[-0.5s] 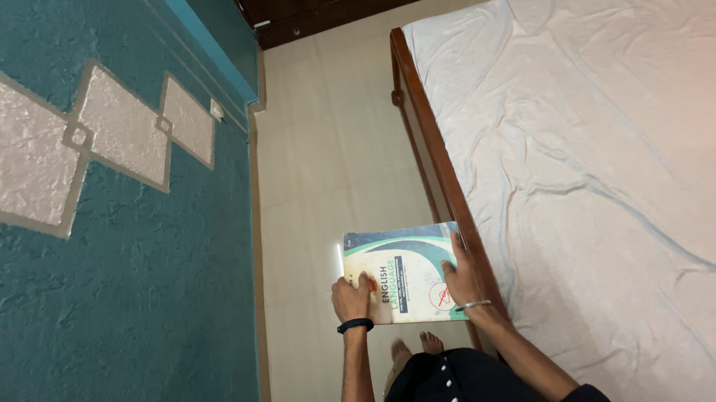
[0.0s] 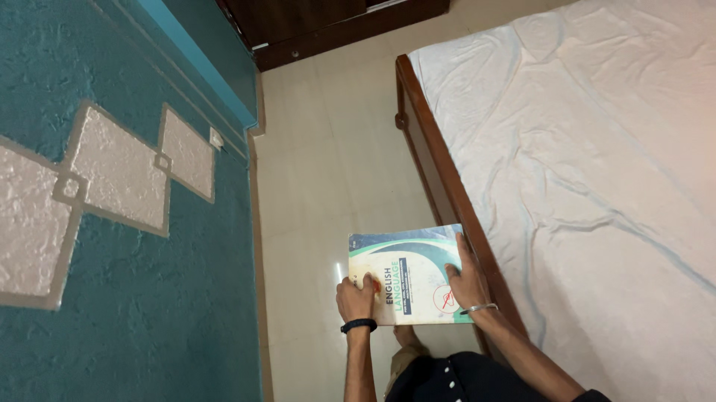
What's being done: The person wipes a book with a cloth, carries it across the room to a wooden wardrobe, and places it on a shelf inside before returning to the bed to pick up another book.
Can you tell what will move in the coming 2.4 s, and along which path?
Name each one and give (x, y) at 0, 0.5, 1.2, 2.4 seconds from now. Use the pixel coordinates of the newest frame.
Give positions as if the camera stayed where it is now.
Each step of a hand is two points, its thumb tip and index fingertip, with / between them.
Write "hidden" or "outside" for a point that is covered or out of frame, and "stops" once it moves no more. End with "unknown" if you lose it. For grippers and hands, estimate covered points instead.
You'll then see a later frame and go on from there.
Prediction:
English Language book: (408, 277) (366, 204) (350, 139) (338, 53)
left hand: (368, 273)/(355, 283) (332, 202)/(321, 213) (320, 139)/(312, 151) (316, 55)/(306, 64)
right hand: (446, 264)/(460, 231) (399, 192)/(412, 166) (378, 127)/(390, 104) (363, 44)/(372, 26)

